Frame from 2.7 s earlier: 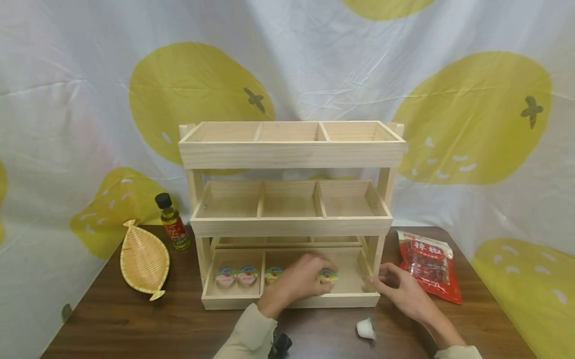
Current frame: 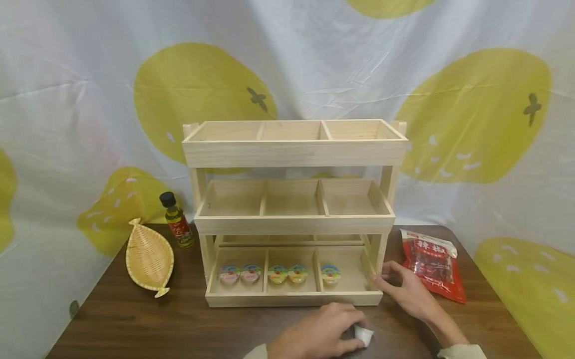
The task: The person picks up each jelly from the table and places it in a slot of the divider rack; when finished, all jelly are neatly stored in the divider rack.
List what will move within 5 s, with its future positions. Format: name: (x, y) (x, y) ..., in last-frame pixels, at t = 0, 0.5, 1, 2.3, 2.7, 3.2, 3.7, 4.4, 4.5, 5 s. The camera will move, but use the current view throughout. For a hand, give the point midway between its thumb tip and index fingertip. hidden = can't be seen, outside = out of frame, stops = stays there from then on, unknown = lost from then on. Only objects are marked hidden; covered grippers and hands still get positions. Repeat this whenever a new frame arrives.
white jelly cup: (363, 335) (358, 326) (357, 325) (354, 282) (353, 275) (350, 273) (346, 275) stops
left hand: (365, 328) (355, 323) (362, 321) (362, 278) (359, 268) (356, 266) (352, 267) (354, 273) stops

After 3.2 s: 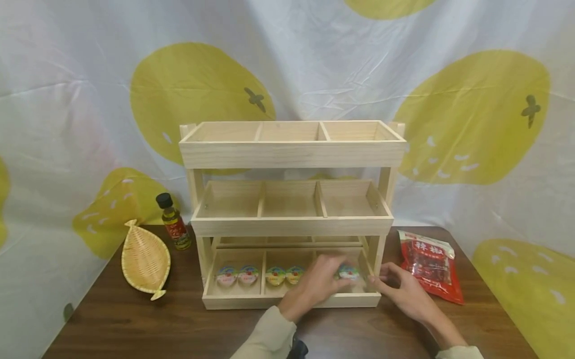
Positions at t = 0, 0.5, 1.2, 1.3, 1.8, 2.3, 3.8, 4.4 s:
left hand: (355, 268) (350, 268) (352, 274) (352, 275) (351, 274) (347, 274) (350, 273) (338, 266)

